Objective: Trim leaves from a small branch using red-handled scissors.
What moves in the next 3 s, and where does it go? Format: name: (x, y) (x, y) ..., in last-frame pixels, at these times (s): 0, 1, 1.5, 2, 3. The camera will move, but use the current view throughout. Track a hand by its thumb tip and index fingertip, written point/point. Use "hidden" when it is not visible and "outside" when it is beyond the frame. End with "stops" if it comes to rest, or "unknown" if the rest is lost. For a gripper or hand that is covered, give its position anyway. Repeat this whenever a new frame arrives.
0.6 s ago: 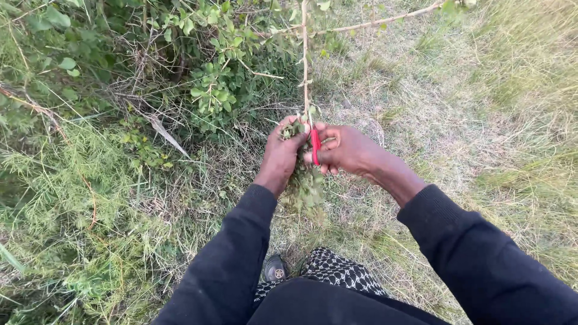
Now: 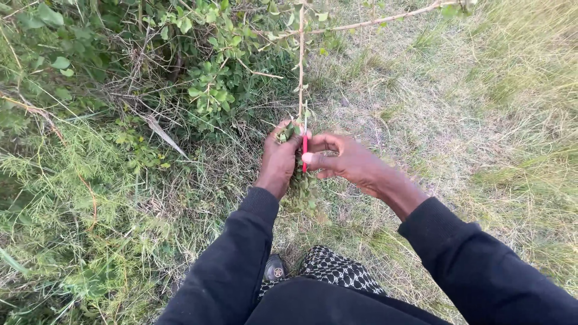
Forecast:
red-handled scissors: (305, 146) (305, 138) (300, 143) (299, 145) (313, 136)
left hand: (300, 131)/(301, 124) (299, 122)/(300, 118) (294, 125)/(294, 121) (293, 123)/(292, 119) (296, 120)/(295, 114)
right hand: (307, 157)/(304, 149) (306, 156)/(299, 156) (305, 159)/(300, 152) (303, 161)/(295, 148) (307, 154)/(306, 134)

